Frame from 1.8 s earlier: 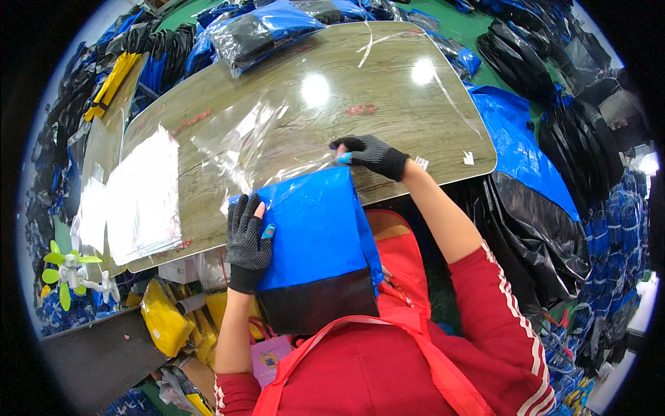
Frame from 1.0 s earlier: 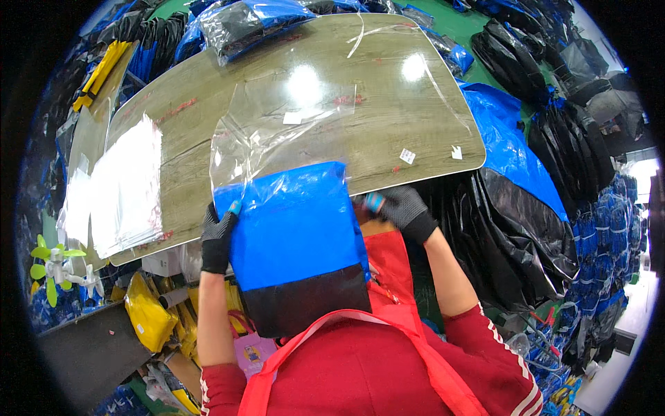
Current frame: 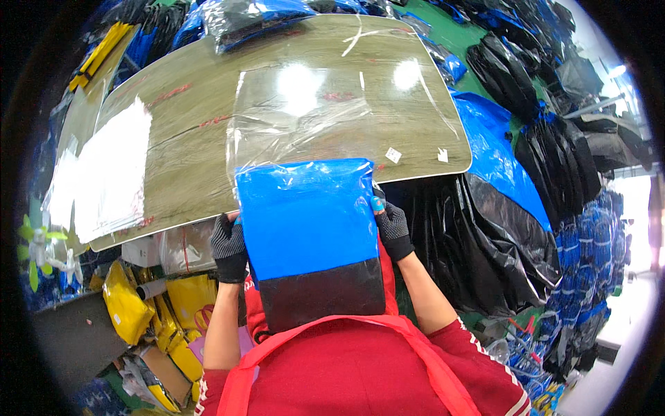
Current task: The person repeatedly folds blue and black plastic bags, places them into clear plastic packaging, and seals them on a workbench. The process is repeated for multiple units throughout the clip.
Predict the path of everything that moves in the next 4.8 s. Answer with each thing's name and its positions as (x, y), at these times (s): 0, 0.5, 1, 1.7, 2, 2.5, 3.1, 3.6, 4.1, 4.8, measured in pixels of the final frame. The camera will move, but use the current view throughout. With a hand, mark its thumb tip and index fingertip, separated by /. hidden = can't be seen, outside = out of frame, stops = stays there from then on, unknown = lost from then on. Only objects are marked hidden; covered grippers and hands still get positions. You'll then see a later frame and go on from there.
folded blue and black bag: (312, 241) (313, 239) (310, 240) (314, 235) (295, 238) (308, 223) (325, 220) (309, 110) (323, 129) (295, 189)
clear plastic packaging sleeve: (301, 135) (304, 142) (313, 168) (301, 179) (287, 185) (304, 189) (321, 186) (279, 93) (298, 118) (292, 169)
left hand: (239, 215)/(242, 214) (235, 224)/(244, 225) (272, 278)/(268, 257) (242, 240)/(243, 223) (229, 235)/(237, 215) (287, 308)/(277, 273) (308, 263)/(300, 226) (324, 216)/(323, 192) (377, 184)/(398, 137) (280, 269)/(263, 226)
right hand: (368, 201)/(367, 205) (377, 218)/(363, 216) (360, 261)/(359, 276) (368, 238)/(359, 220) (347, 257)/(340, 234) (365, 305)/(360, 259) (367, 261)/(365, 220) (377, 191)/(401, 140) (374, 184)/(387, 151) (412, 203)/(378, 182)

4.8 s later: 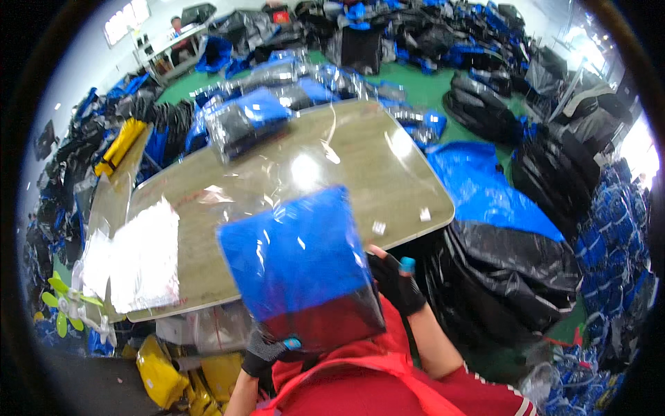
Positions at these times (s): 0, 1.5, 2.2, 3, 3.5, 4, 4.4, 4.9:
folded blue and black bag: (301, 270) (279, 201) (257, 132) (273, 117) (283, 169) (316, 224) (325, 225) (301, 215)
clear plastic packaging sleeve: (296, 255) (277, 197) (257, 130) (273, 121) (277, 165) (307, 220) (314, 219) (300, 211)
left hand: (296, 336)/(279, 303) (207, 223)/(213, 202) (164, 142)/(171, 137) (187, 129)/(183, 117) (310, 215)/(247, 187) (254, 256)/(245, 242) (256, 256)/(251, 236) (312, 266)/(300, 251)
right hand: (393, 263)/(364, 253) (354, 164)/(343, 165) (340, 75)/(331, 77) (348, 72)/(348, 69) (356, 204)/(357, 184) (386, 261)/(378, 249) (390, 262)/(375, 253) (362, 249)/(364, 238)

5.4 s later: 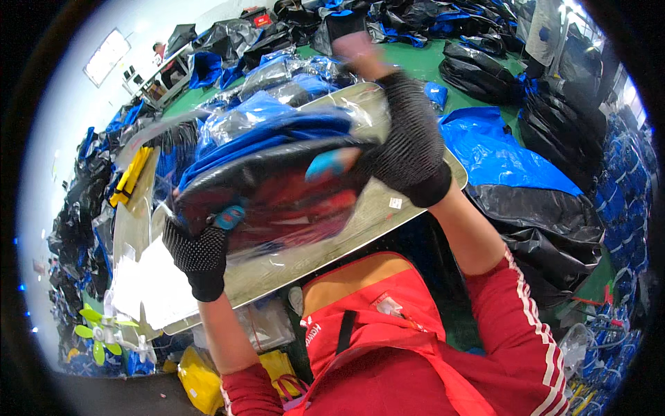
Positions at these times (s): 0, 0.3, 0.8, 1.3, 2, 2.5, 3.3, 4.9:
folded blue and black bag: (272, 187) (289, 189) (316, 234) (352, 280) (349, 274) (350, 273) (270, 105) hidden
clear plastic packaging sleeve: (270, 182) (284, 178) (303, 215) (344, 265) (342, 261) (349, 269) (270, 105) hidden
large blue and black bag: (519, 189) (519, 189) (519, 189) (519, 189) (519, 189) (519, 189) (512, 191) (331, 220)
thin white adhesive backing strip: hidden hidden hidden hidden (421, 94) (364, 169) (364, 169) hidden
left hand: (222, 214)/(188, 193) (206, 207)/(202, 182) (185, 205)/(209, 200) (258, 205)/(274, 206) (252, 210)/(264, 212) (259, 282)/(267, 275) (230, 131)/(235, 133) (206, 261)/(214, 249)
right hand: (338, 171)/(339, 94) (342, 109)/(327, 115) (355, 120)/(355, 125) (285, 196)/(282, 193) (379, 113)/(382, 114) (405, 222)/(386, 217) (457, 185)/(463, 187) (404, 149)/(415, 128)

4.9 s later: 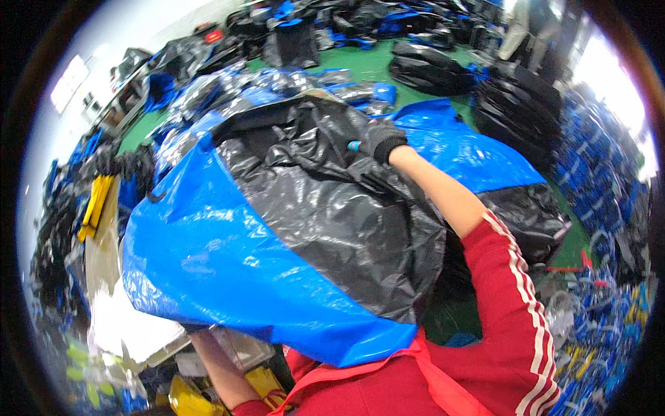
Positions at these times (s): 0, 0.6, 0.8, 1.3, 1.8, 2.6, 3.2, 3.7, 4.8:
large blue and black bag: (286, 229) (265, 206) (287, 239) (301, 205) (297, 206) (267, 196) (261, 213) (250, 229) (258, 242)
left hand: (174, 285)/(180, 273) (170, 323)/(156, 320) (181, 266)/(170, 243) (290, 211)/(279, 188) (327, 202)/(313, 176) (345, 202)/(335, 179) (244, 250)/(230, 228) (214, 285)/(204, 271) (183, 279)/(187, 279)
right hand: (352, 150)/(362, 128) (399, 147)/(401, 148) (393, 126)/(403, 129) (415, 121)/(423, 126) (413, 149)/(420, 129) (296, 83)/(305, 74) (382, 226)/(366, 221) (386, 215)/(371, 210) (258, 285)/(245, 269)

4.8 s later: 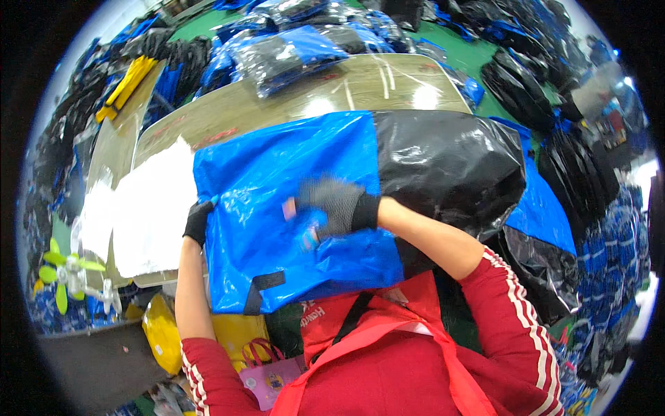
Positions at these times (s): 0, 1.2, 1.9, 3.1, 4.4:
large blue and black bag: (353, 203) (397, 174) (384, 180) (381, 202) (374, 200)
left hand: (211, 199)/(213, 198) (411, 165)/(419, 159) (384, 185)/(380, 147) (377, 216)/(384, 193) (320, 195)/(302, 157)
right hand: (314, 242)/(299, 216) (477, 169)/(484, 162) (466, 160)/(472, 140) (445, 161)/(449, 157) (436, 154)/(444, 165)

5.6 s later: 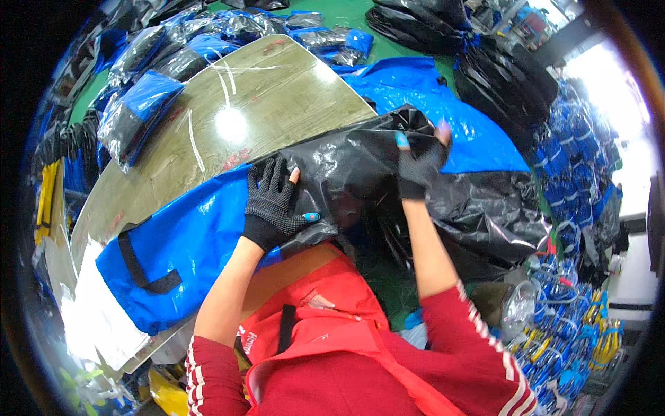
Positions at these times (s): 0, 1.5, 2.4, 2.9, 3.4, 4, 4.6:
large blue and black bag: (265, 213) (231, 247) (221, 253) (274, 202) (297, 195) (309, 211) (269, 184)
left hand: (310, 216)/(292, 169) (162, 282)/(140, 265) (148, 317)/(154, 301) (298, 173)/(293, 154) (318, 199)/(309, 164) (292, 184)/(302, 162) (191, 262)/(205, 212)
right hand: (396, 144)/(429, 132) (220, 243)/(216, 206) (218, 258)/(197, 236) (264, 249)/(257, 229) (321, 192)/(317, 160) (360, 248)/(347, 201) (326, 186)/(326, 166)

